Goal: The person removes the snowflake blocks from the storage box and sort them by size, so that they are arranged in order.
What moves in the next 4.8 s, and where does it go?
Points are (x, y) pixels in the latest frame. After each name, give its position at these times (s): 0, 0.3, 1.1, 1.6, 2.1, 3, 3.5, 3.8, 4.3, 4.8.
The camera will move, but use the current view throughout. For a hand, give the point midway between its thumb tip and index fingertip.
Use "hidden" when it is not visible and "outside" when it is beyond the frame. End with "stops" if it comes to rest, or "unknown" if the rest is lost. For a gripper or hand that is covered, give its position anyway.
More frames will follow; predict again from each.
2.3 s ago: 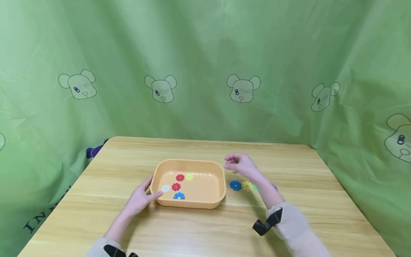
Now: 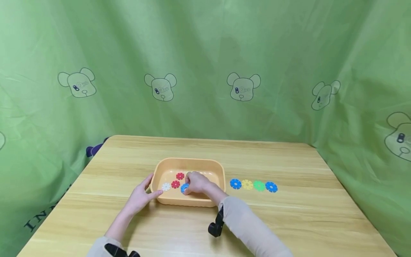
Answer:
blue snowflake block: (185, 188) (190, 185) (198, 176) (221, 170) (251, 172) (285, 186) stops
right hand: (196, 188) (200, 184) (209, 173) (232, 166) (261, 169) (297, 183) (297, 185) (297, 184) (293, 177) (269, 165)

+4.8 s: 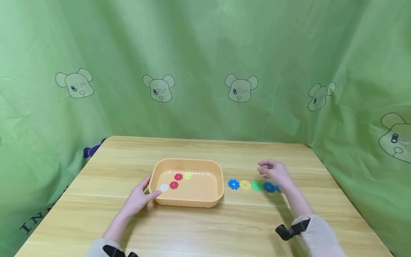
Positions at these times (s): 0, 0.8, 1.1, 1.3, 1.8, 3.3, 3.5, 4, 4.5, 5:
small yellow snowflake block: (187, 176) (187, 176) (187, 176) (187, 176) (187, 176) (194, 178) (199, 174) (223, 168) (255, 174) (285, 180)
right hand: (267, 165) (223, 157) (207, 162) (201, 165) (195, 171) (206, 175) (210, 171) (234, 165) (266, 170) (293, 177)

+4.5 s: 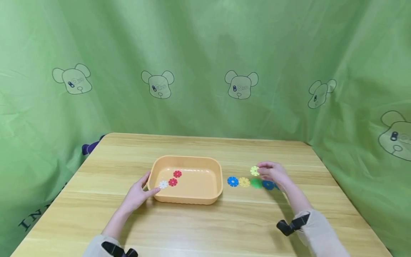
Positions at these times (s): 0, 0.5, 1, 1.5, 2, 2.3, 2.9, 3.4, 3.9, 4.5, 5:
small yellow snowflake block: (255, 171) (284, 177) (291, 185) stops
right hand: (265, 168) (292, 175) (302, 183) (300, 176) (258, 159) (232, 158) (191, 165) (182, 175) (182, 181) (184, 183) (192, 178)

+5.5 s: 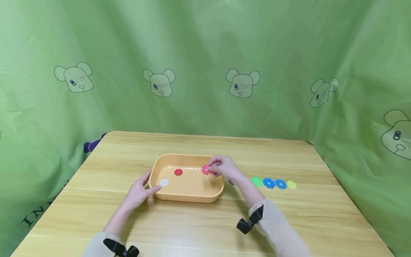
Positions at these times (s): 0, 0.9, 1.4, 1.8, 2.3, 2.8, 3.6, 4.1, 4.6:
red snowflake block: (206, 170) (279, 178) (301, 181) (302, 184) stops
right hand: (218, 167) (287, 176) (309, 180) (313, 184) (310, 176) (273, 158) (206, 158) (180, 168) (175, 178)

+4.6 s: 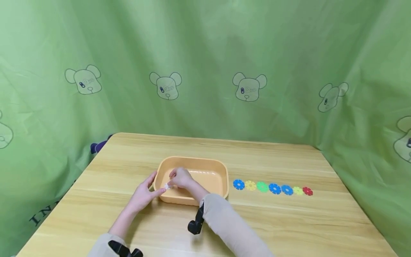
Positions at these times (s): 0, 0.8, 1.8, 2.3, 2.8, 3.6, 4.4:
white snowflake block: (168, 186) (170, 186) (215, 172) (253, 177) (295, 186) (320, 191) (318, 192)
right hand: (180, 180) (183, 183) (226, 169) (264, 174) (304, 185) (331, 190) (332, 191)

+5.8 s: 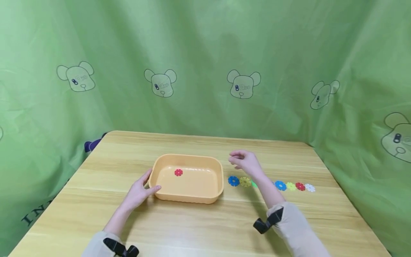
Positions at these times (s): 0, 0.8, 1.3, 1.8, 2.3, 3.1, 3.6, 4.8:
red snowflake block: (179, 172) (179, 172) (178, 173) (177, 178) (178, 179) (190, 175) (212, 164) (313, 184)
right hand: (240, 156) (193, 163) (189, 167) (187, 175) (188, 179) (200, 172) (222, 162) (322, 182)

